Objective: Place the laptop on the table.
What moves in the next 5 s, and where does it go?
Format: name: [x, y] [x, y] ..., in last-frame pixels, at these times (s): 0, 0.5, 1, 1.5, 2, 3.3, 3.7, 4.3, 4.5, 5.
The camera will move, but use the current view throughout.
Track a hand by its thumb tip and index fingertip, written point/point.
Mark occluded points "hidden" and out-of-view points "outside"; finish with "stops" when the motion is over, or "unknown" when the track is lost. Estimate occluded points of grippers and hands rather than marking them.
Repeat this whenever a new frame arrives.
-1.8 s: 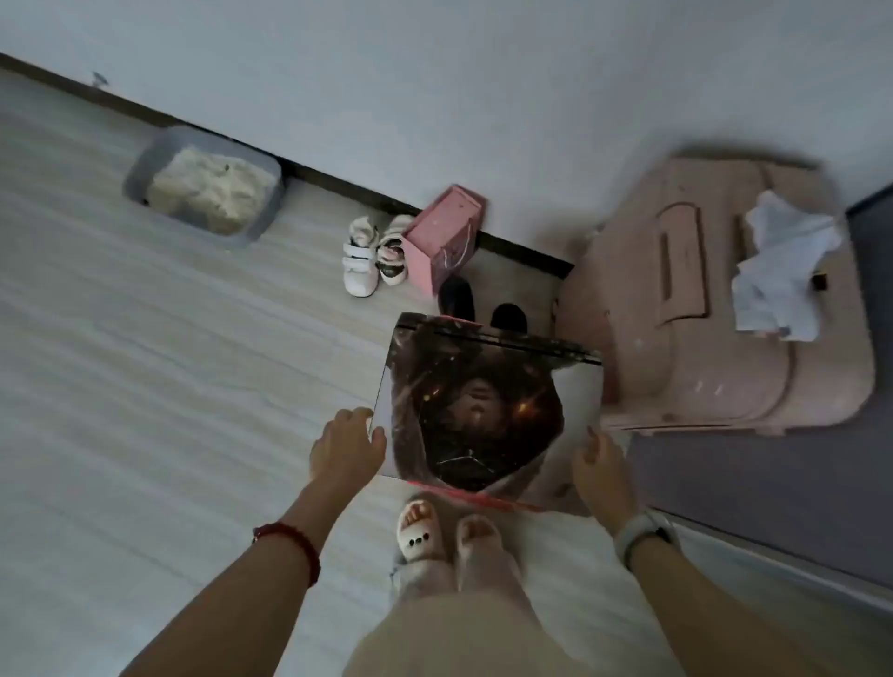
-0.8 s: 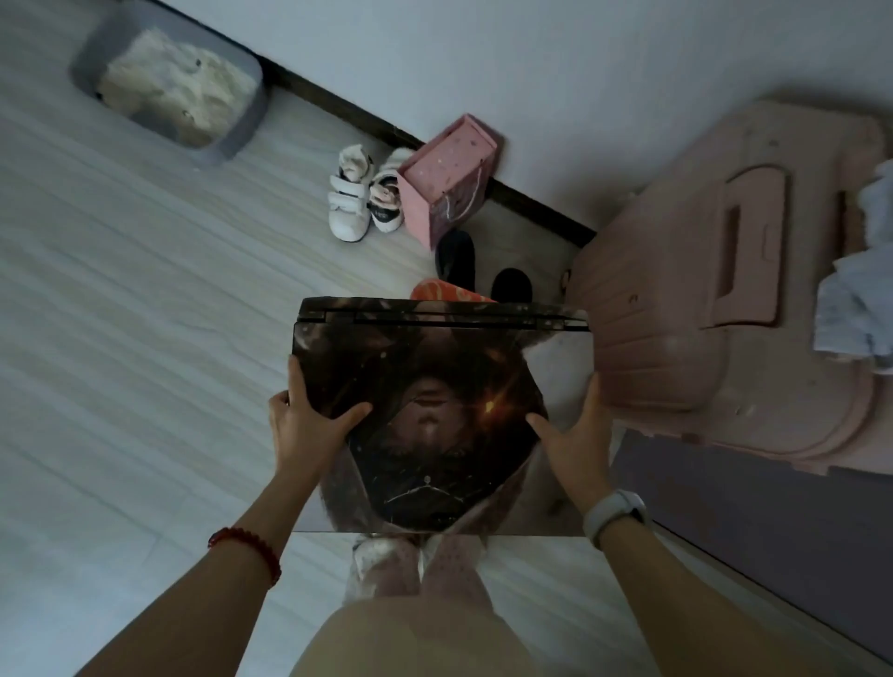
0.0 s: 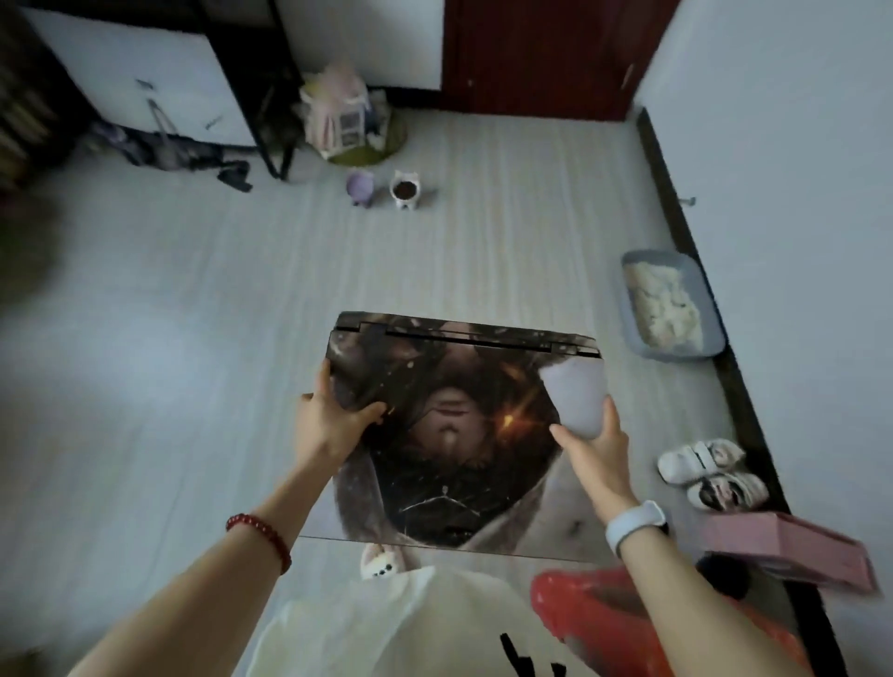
laptop with printed portrait lid: [460, 430] [232, 226] [98, 74] outside outside outside outside outside stops
left hand: [386, 407]/[333, 359] [155, 225]/[98, 216] [19, 78]/outside outside outside outside outside stops
right hand: [550, 425]/[603, 394] [307, 187]/[346, 163] [157, 37]/[185, 19] outside outside outside outside outside outside outside

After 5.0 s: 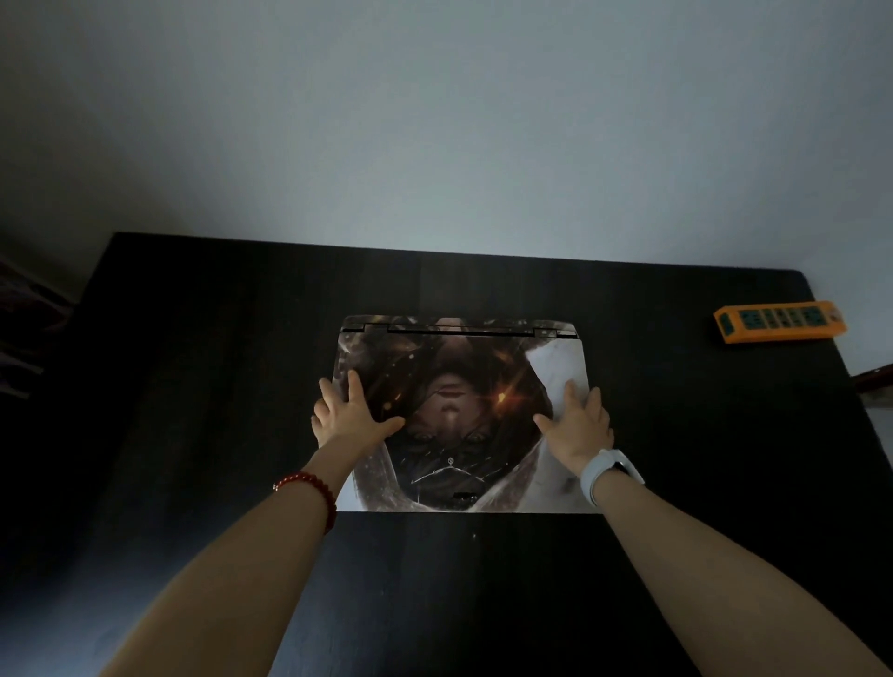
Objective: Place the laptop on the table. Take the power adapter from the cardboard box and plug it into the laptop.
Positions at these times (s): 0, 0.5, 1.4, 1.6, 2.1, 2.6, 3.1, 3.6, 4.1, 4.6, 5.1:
left hand: [402, 416]/[349, 366] [287, 534]/[260, 499] outside outside outside outside outside unknown
right hand: [537, 415]/[569, 379] [409, 515]/[399, 492] outside outside outside outside outside unknown

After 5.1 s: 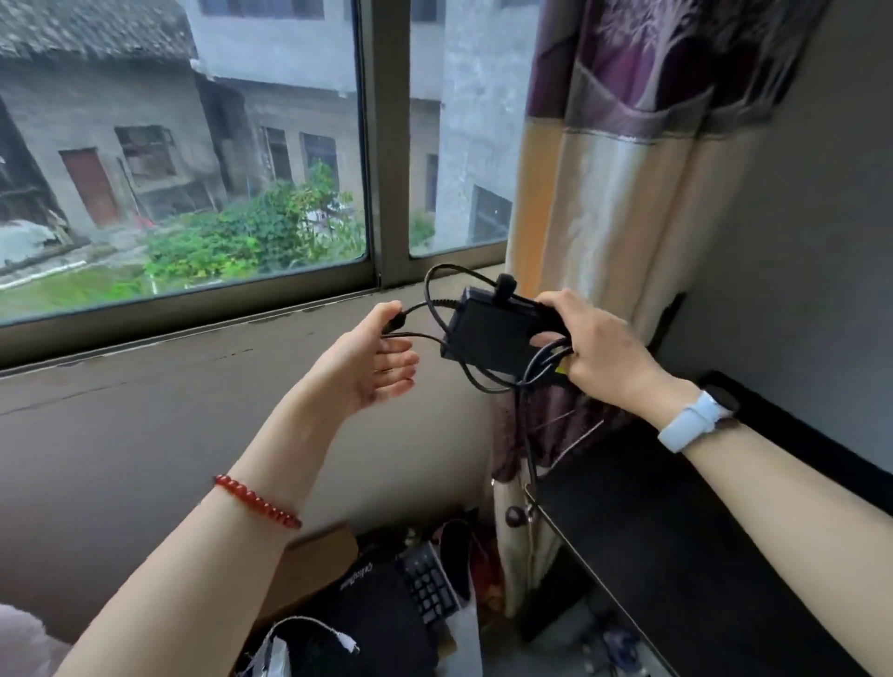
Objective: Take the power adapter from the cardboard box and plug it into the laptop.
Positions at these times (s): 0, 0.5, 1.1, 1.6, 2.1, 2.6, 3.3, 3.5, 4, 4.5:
black power adapter with cables: [505, 335] outside hidden outside outside outside outside outside outside outside
left hand: [403, 303]/[411, 346] outside/[854, 206] outside outside outside outside outside outside outside outside
right hand: [532, 332]/[533, 298] outside unknown

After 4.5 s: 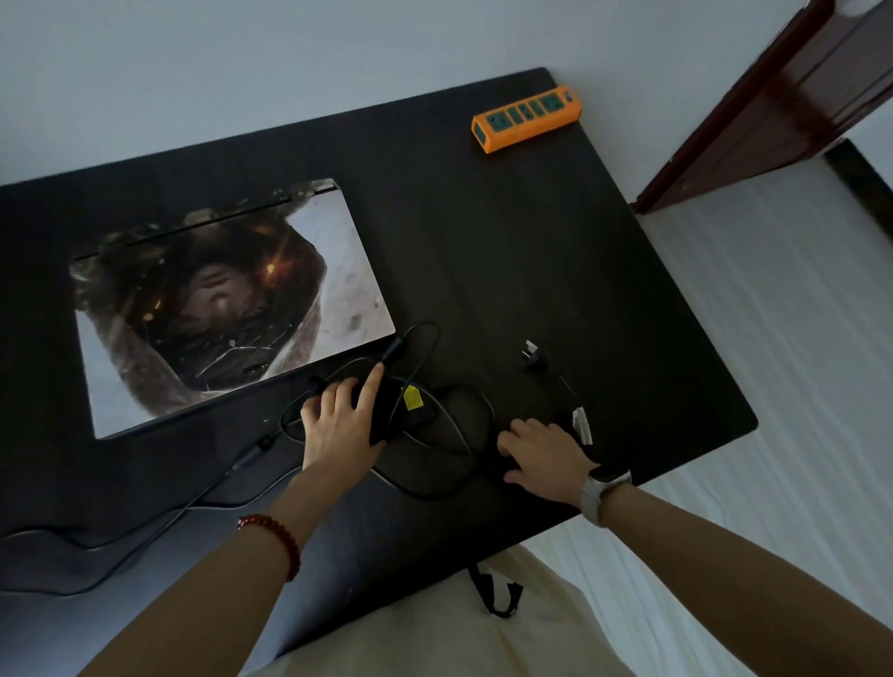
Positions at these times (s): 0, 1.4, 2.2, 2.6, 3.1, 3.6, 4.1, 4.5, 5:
black power adapter with cables: [380, 406] [353, 396] hidden hidden hidden hidden hidden [376, 408] [376, 408]
left hand: [386, 439]/[371, 359] [254, 153]/[245, 136] [265, 197]/[264, 201] [249, 198]/[248, 213] [234, 202]/[237, 217] [230, 202]/[234, 219] [232, 207]/[234, 220] [202, 272]/[181, 256] [190, 507]/[140, 493]
right hand: [501, 469]/[500, 448] outside [297, 148]/[290, 141] [267, 182]/[264, 180] [255, 184]/[251, 189] [260, 187]/[252, 192] [261, 187]/[251, 189] [281, 227]/[268, 205] [329, 488]/[285, 411]

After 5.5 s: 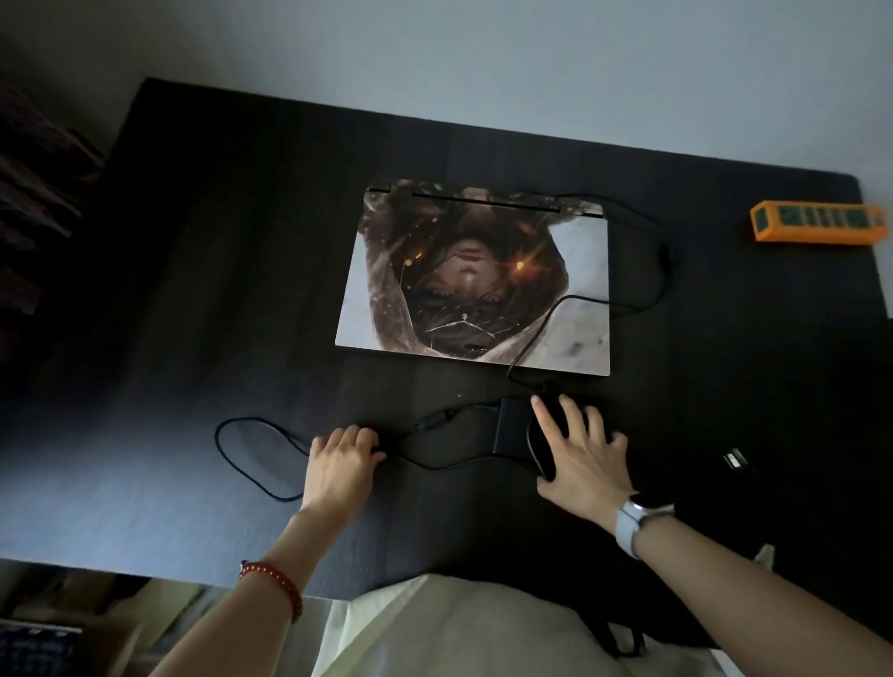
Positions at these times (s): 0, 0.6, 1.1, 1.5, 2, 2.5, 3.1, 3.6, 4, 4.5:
black power adapter with cables: [544, 433] [578, 429] [779, 304] [785, 284] [760, 277] [796, 260] [799, 274] [774, 275] [729, 286] [693, 234]
left hand: [373, 465]/[367, 455] [415, 428]/[411, 422] [611, 274]/[621, 257] [649, 214]/[662, 201] [639, 206]/[635, 198] [732, 378]/[716, 334] [808, 325]/[793, 302] [815, 354]/[857, 284] [747, 333]/[779, 305] [727, 276]/[761, 237]
right hand: [534, 477]/[538, 392] [577, 457]/[575, 382] [767, 338]/[798, 262] [772, 307]/[797, 249] [748, 279]/[787, 236] [829, 419]/[832, 386] [881, 398]/[882, 382] outside outside [870, 239]/[851, 252]

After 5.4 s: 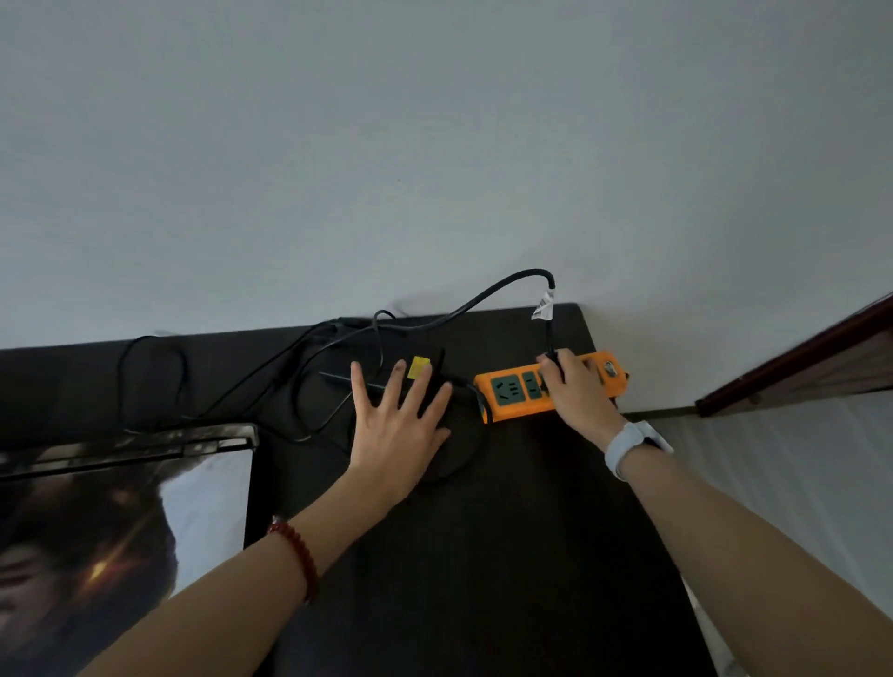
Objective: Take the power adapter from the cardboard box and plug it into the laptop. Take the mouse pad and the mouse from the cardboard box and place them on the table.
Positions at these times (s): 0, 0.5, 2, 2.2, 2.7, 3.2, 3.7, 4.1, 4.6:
black power adapter with cables: [384, 363] [386, 354] [405, 346] [402, 345] [405, 343] [401, 330] [401, 330] [401, 330] hidden
orange power strip: [550, 387] [579, 421] [564, 443] [564, 445] [564, 443] [570, 440] [570, 440] hidden hidden
left hand: [447, 430]/[447, 381] [436, 440]/[448, 408] [419, 335]/[419, 316] [399, 346]/[401, 325] [369, 358]/[380, 349] [359, 436]/[346, 378] outside unknown
right hand: [544, 353]/[543, 371] [575, 389]/[569, 404] [522, 413]/[535, 429] [511, 428]/[525, 437] [507, 433]/[520, 436] [508, 444]/[521, 423] outside outside unknown

